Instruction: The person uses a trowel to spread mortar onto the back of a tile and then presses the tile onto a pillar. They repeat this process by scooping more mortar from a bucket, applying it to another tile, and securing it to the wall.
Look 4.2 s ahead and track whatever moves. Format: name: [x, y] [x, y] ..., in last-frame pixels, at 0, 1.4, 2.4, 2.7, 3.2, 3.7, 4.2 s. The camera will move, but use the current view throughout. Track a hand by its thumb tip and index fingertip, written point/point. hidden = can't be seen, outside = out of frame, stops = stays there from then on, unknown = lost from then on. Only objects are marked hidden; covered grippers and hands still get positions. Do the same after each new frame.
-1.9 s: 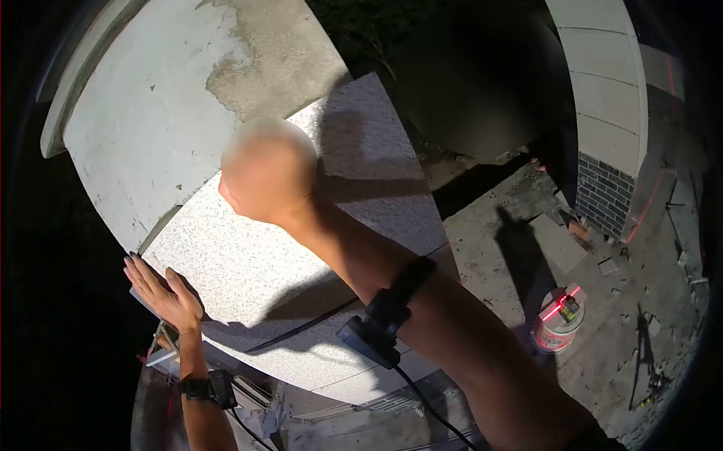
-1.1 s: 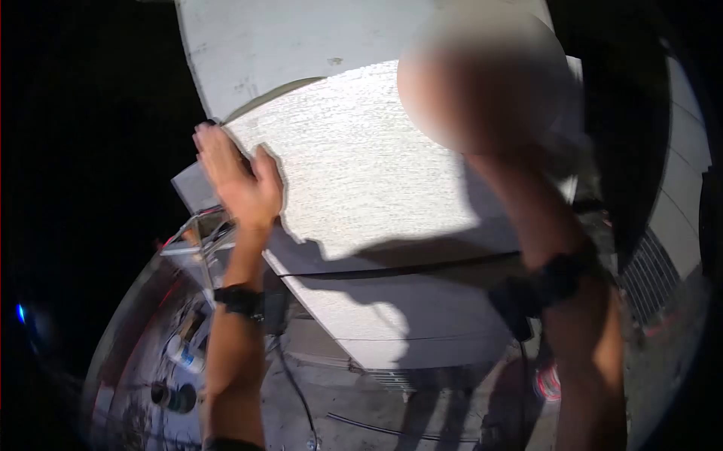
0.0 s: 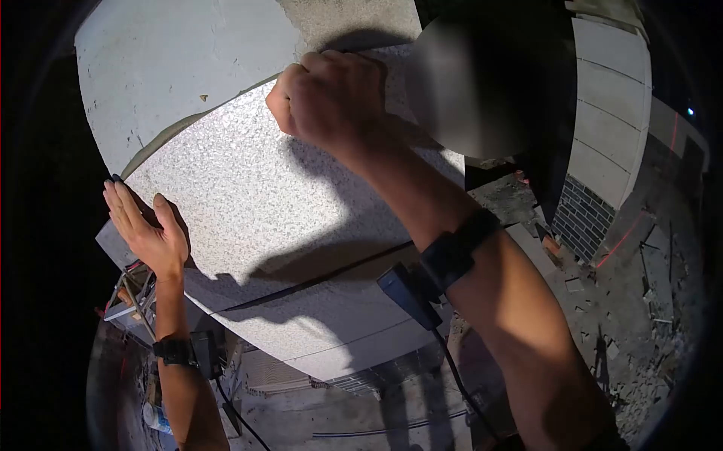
large white speckled tile: [296, 180] [232, 223] [248, 215] [252, 215] [313, 171] [320, 167] [322, 166]
left hand: [156, 194]/[119, 178] [195, 257]/[160, 243] [196, 259]/[167, 248] [193, 259]/[168, 245] [201, 250]/[171, 234] stops
right hand: [297, 92]/[305, 94] [285, 76]/[314, 83] [347, 176]/[350, 181] [345, 185]/[349, 190] [358, 187]/[367, 194] [359, 188]/[367, 194] [364, 188]/[372, 199]

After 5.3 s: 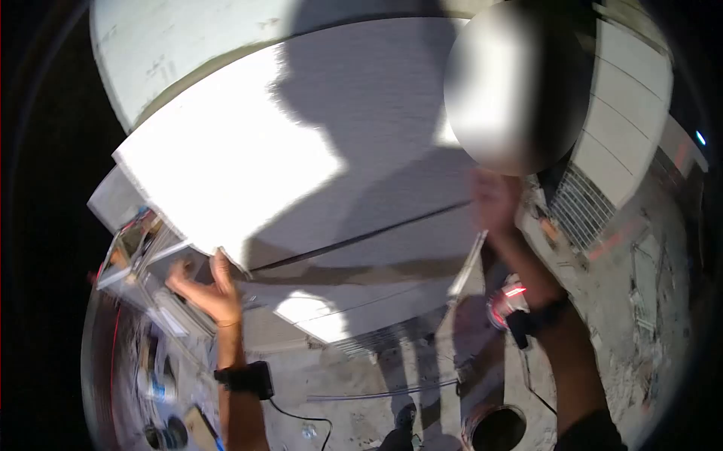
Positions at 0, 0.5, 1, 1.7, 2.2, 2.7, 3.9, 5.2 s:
large white speckled tile: [322, 130] [314, 148] [321, 154] [428, 108] [415, 96] [280, 155] [245, 213] [274, 237]
left hand: [217, 251]/[189, 254] [230, 281]/[224, 281] [229, 281]/[219, 283] [366, 112]/[330, 66] [343, 119]/[307, 72] [223, 171]/[167, 138] [198, 194]/[155, 180] [208, 206]/[175, 200]
right hand: [470, 173]/[480, 178] [495, 196]/[505, 202] [495, 193]/[497, 191] [501, 224]/[505, 222] [509, 140]/[519, 113] [353, 108]/[354, 48] [250, 152]/[224, 120] [282, 152]/[247, 131]

